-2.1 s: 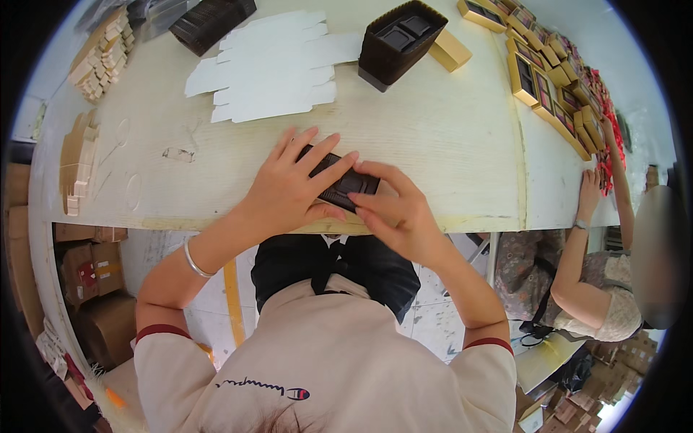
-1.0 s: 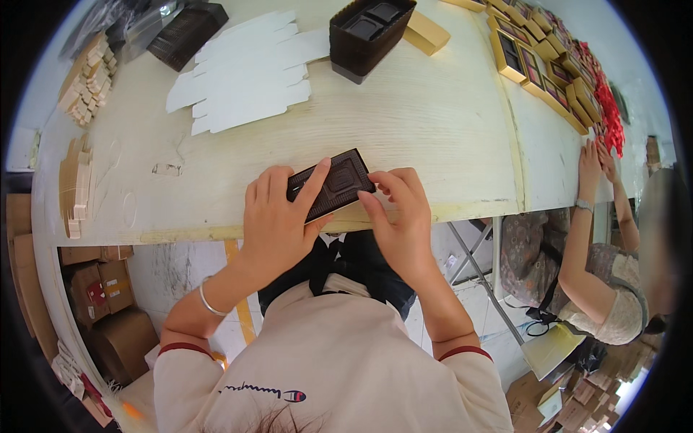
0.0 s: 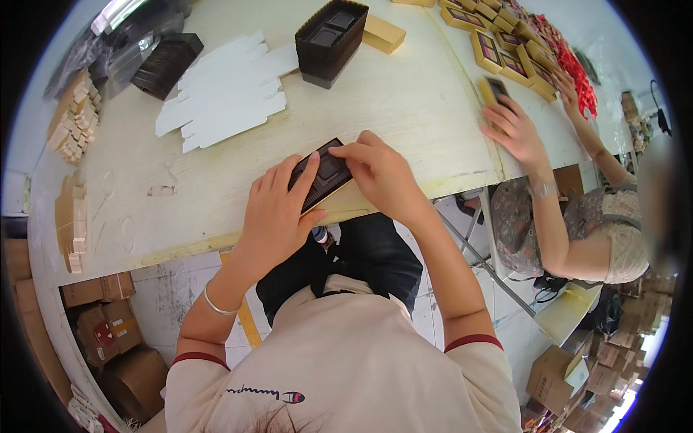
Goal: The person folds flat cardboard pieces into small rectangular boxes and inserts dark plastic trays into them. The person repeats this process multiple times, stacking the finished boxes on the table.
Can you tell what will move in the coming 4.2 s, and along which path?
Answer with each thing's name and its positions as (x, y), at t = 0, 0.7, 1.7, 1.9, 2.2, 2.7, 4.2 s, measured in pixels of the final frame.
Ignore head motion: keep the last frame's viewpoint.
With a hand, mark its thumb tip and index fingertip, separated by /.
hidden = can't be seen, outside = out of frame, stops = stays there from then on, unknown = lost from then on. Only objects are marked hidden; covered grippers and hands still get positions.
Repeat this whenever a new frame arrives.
gold cardboard box: (324, 181) (466, 54) (450, 40) (450, 40) (450, 40) (450, 40) hidden
dark plastic tray: (321, 174) (470, 49) (455, 35) (455, 35) (455, 35) (455, 35) hidden
gold and white folding cardboard box: (227, 92) (227, 92) (207, 142) (281, 186) (305, 177) (311, 178) (307, 200)
left hand: (321, 210)/(314, 155) (199, 401)/(301, 335) (226, 245)/(201, 230) (296, 252)/(284, 236) (306, 216)/(298, 204) (313, 227)/(307, 217) (313, 225)/(302, 203)
right hand: (349, 162)/(338, 143) (468, 89)/(486, 59) (271, 161)/(256, 150) (338, 237)/(330, 228) (339, 207)/(343, 190) (358, 220)/(347, 209) (351, 215)/(340, 208)

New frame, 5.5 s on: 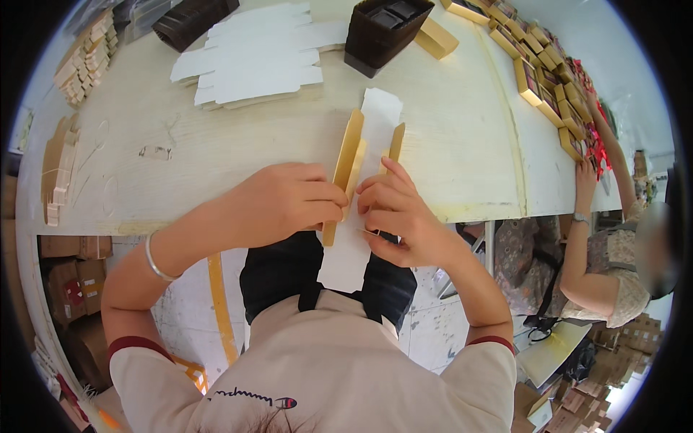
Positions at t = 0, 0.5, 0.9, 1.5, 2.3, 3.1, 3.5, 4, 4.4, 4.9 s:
gold and white folding cardboard box: (364, 184) (369, 175) (369, 177) (366, 167) (369, 184) (351, 193) (334, 138) (323, 132) (333, 168) (332, 159)
left hand: (311, 223)/(330, 217) (355, 234)/(352, 227) (365, 251)/(365, 218) (364, 224)/(375, 210) (338, 219)/(345, 210) (321, 241)/(325, 226) (340, 194)/(341, 188) (330, 185)/(330, 176) (332, 231)/(338, 203) (331, 212)/(334, 188)
right hand: (371, 234)/(375, 231) (374, 241)/(368, 225) (383, 249)/(380, 228) (372, 227)/(383, 203) (369, 231)/(368, 208) (379, 242)/(373, 217) (363, 194)/(355, 172) (377, 230)/(354, 179) (357, 234)/(360, 215) (358, 213)/(352, 194)

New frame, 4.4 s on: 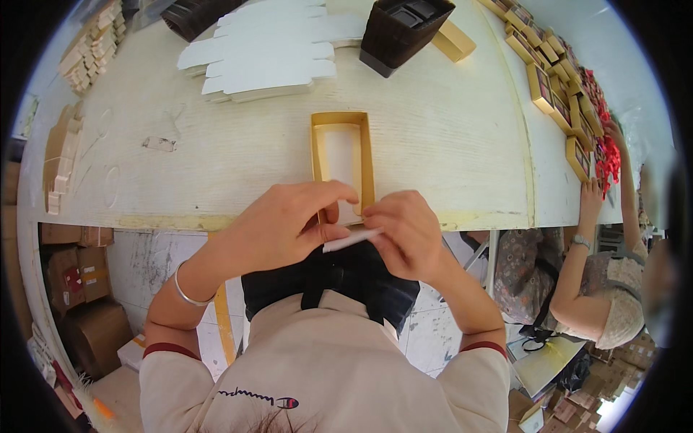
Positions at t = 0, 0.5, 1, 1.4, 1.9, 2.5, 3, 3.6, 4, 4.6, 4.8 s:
gold and white folding cardboard box: (342, 168) (339, 162) (336, 164) (344, 163) (338, 189) (348, 199) (343, 194) (359, 210) (358, 212) (357, 205) (360, 206)
dark plastic tray: (413, 11) (413, 11) (413, 11) (413, 11) (413, 11) (407, 10) (458, 99) (379, 188) (382, 198) (363, 196) (363, 196)
left hand: (338, 233)/(346, 204) (338, 213)/(343, 189) (342, 218)/(339, 208) (326, 215)/(328, 212) (316, 223)/(352, 164) (329, 220)/(335, 151) (327, 220)/(325, 152) (338, 220)/(338, 163) (338, 223)/(344, 148) (344, 220)/(362, 149) (343, 215)/(364, 149)
right hand: (364, 237)/(368, 218) (366, 215)/(361, 197) (364, 219)/(359, 201) (368, 219)/(363, 215) (389, 221)/(373, 216) (390, 34)/(405, 33) (548, 131)/(528, 127) (416, 233)/(420, 183) (435, 229)/(422, 188) (398, 231)/(393, 199) (398, 232)/(392, 198)

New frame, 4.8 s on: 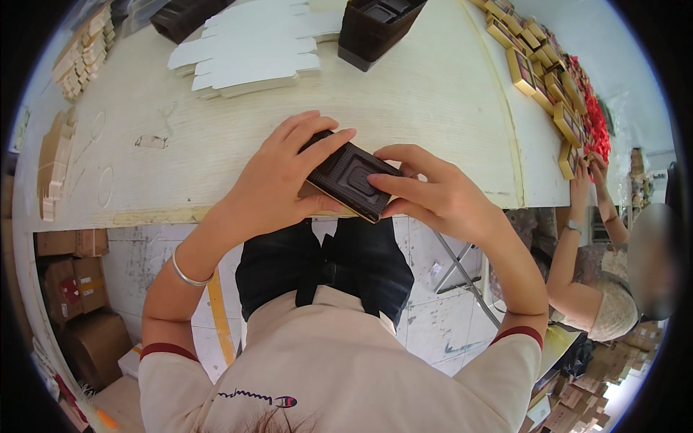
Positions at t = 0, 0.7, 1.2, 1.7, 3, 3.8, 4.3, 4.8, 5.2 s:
gold and white folding cardboard box: (344, 182) (339, 181) (347, 173) (484, 99) (494, 92) stops
dark plastic tray: (348, 176) (341, 176) (350, 167) (491, 92) (500, 90) stops
gold and white folding cardboard box: (254, 43) (254, 43) (254, 43) (254, 44) (316, 158) (316, 209) (319, 190) (324, 181) (330, 179)
left hand: (331, 202)/(348, 135) (326, 205)/(345, 135) (337, 198)/(347, 138) (258, 99)/(249, 61) (304, 219)/(304, 212) (289, 183)/(300, 171) (312, 163)/(312, 166) (312, 226)/(300, 199) (332, 208)/(313, 199)
right hand: (387, 214)/(378, 180) (391, 207)/(377, 175) (370, 222)/(364, 179) (498, 134)/(504, 106) (353, 220)/(349, 207) (377, 259)/(369, 226) (345, 212)/(345, 195) (335, 201)/(344, 194) (368, 203)/(357, 169)

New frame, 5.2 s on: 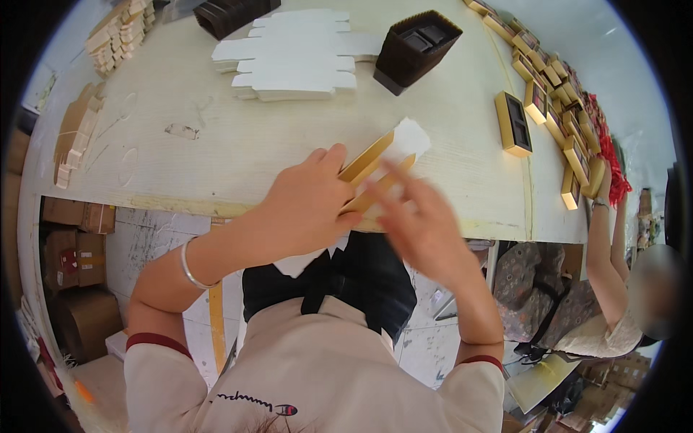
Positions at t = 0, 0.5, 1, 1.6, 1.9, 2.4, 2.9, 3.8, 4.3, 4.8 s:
gold and white folding cardboard box: (352, 192) (365, 192) (367, 179) (369, 176) (369, 175) (369, 174) (369, 178) (361, 170) stops
left hand: (351, 219)/(333, 208) (327, 236)/(334, 224) (351, 230)/(351, 225) (354, 210)/(368, 188) (355, 218)/(365, 182) (355, 237)/(350, 228) (347, 201)/(351, 193) (358, 224)/(354, 213) (360, 220)/(356, 196) (357, 211)/(353, 194)
right hand: (385, 218)/(380, 185) (367, 244)/(381, 226) (371, 248)/(372, 217) (377, 229)/(392, 208) (371, 226)/(383, 201) (373, 238)/(370, 226) (378, 216)/(383, 210) (366, 227)/(373, 217) (375, 230)/(371, 213) (369, 215)/(369, 198)

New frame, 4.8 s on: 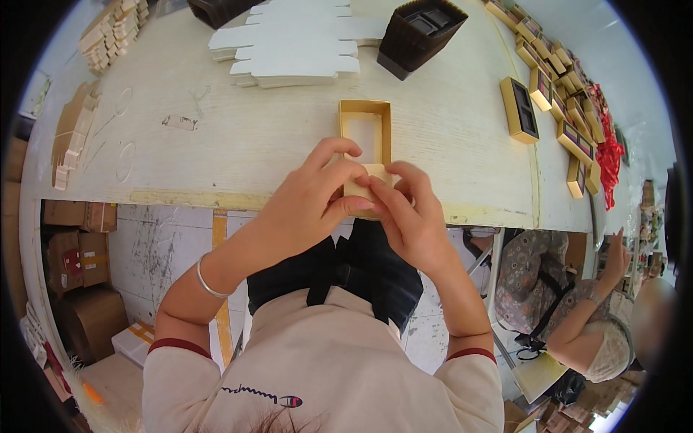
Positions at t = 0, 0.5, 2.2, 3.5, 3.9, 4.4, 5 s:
gold and white folding cardboard box: (365, 152) (365, 164) (344, 164) (395, 184) (395, 185) (516, 104) (547, 83)
dark plastic tray: (429, 19) (429, 19) (389, 162) (396, 174) (397, 178) (522, 101) (558, 77)
left hand: (362, 199)/(358, 180) (346, 218)/(357, 188) (357, 195)/(366, 134) (346, 197)/(380, 144) (340, 202)/(369, 149) outside (146, 283)/(200, 270)
right hand: (374, 203)/(375, 185) (386, 208)/(381, 204) (435, 196)/(431, 157) (394, 211)/(394, 177) (381, 215)/(381, 168) (505, 130)/(519, 112) (316, 86)/(323, 61)

